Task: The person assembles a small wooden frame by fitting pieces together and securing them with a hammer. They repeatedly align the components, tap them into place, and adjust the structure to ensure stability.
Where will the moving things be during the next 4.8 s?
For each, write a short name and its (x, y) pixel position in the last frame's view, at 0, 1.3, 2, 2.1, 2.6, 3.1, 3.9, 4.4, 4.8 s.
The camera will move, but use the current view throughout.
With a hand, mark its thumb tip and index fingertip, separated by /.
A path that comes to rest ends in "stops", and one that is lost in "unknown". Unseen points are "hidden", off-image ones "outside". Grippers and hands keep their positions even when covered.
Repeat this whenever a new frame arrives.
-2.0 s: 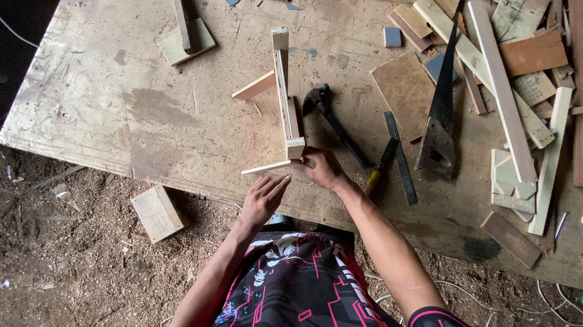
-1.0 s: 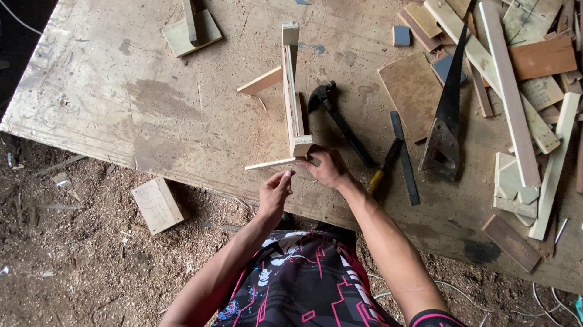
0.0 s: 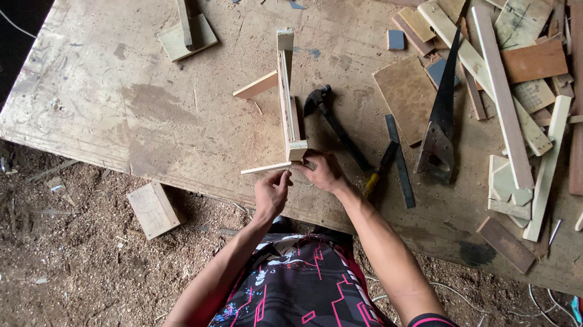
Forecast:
thin short wooden slat: (267, 168) (267, 168) (263, 167) (263, 166) (264, 168) (263, 167) (267, 165) (278, 189) (279, 189)
left hand: (288, 174)/(291, 172) (290, 173)/(293, 175) (288, 170)/(294, 174) (287, 170)/(293, 175) (287, 171)/(291, 172) (282, 168)/(288, 172) (277, 170)/(276, 168) (287, 190)/(287, 182) (292, 197)/(288, 196)
right hand: (295, 168)/(294, 163) (294, 170)/(292, 164) (293, 168)/(291, 161) (292, 168)/(291, 162) (294, 171)/(292, 164) (292, 170)/(289, 164) (290, 167)/(289, 158) (306, 186)/(307, 186) (301, 204)/(299, 198)

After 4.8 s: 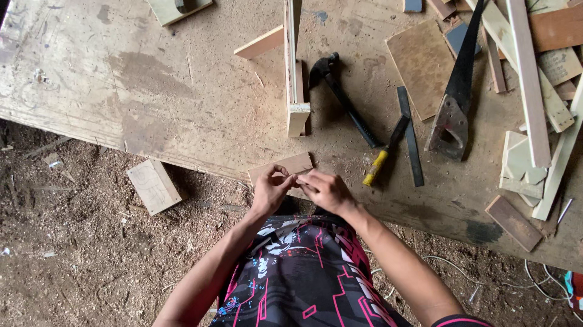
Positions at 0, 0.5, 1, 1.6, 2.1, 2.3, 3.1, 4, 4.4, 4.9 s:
thin short wooden slat: (281, 168) (281, 168) (281, 168) (271, 174) (270, 174) (270, 173) (277, 175) (276, 168) stops
black-handled claw hammer: (342, 97) (342, 97) (342, 97) (331, 105) (331, 104) (331, 104) (343, 106) (353, 185) (347, 184) (355, 184)
left hand: (292, 179)/(288, 177) (302, 180)/(297, 180) (301, 184)/(304, 176) (292, 168)/(293, 163) (292, 169)/(293, 162) (291, 169)/(293, 162) (295, 177)/(298, 162) (297, 170)/(299, 155) stops
right hand: (301, 186)/(299, 180) (303, 192)/(306, 188) (312, 177)/(311, 177) (335, 125)/(345, 108) (334, 126)/(345, 111) (335, 125)/(345, 112) (349, 121)/(355, 115) (345, 185)/(353, 187) (341, 182)/(348, 179) (340, 182)/(350, 181)

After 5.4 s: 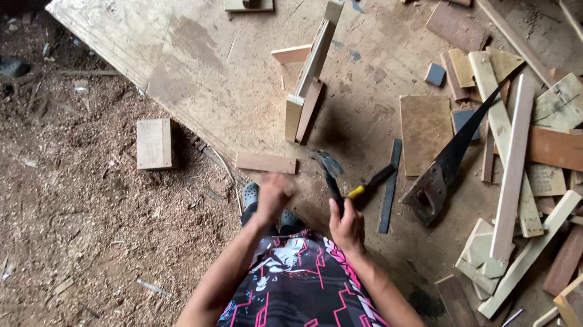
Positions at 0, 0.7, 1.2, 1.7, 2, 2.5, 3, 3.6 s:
black-handled claw hammer: (335, 192) (322, 184) (314, 176) (314, 176) (312, 176) (312, 176) (321, 177) (329, 175)
left hand: (300, 191)/(293, 179) (298, 191)/(298, 183) (263, 167)/(271, 153) (263, 168)/(269, 152) (259, 166)/(270, 151) (258, 169)/(269, 152) (263, 170)/(268, 154) (275, 165)/(273, 145)
right hand: (331, 199)/(337, 205) (320, 192)/(328, 196) (315, 185)/(321, 193) (315, 185)/(323, 186) (311, 185)/(318, 189) (314, 187)/(320, 187) (323, 184)/(330, 186) (327, 187)/(333, 191)

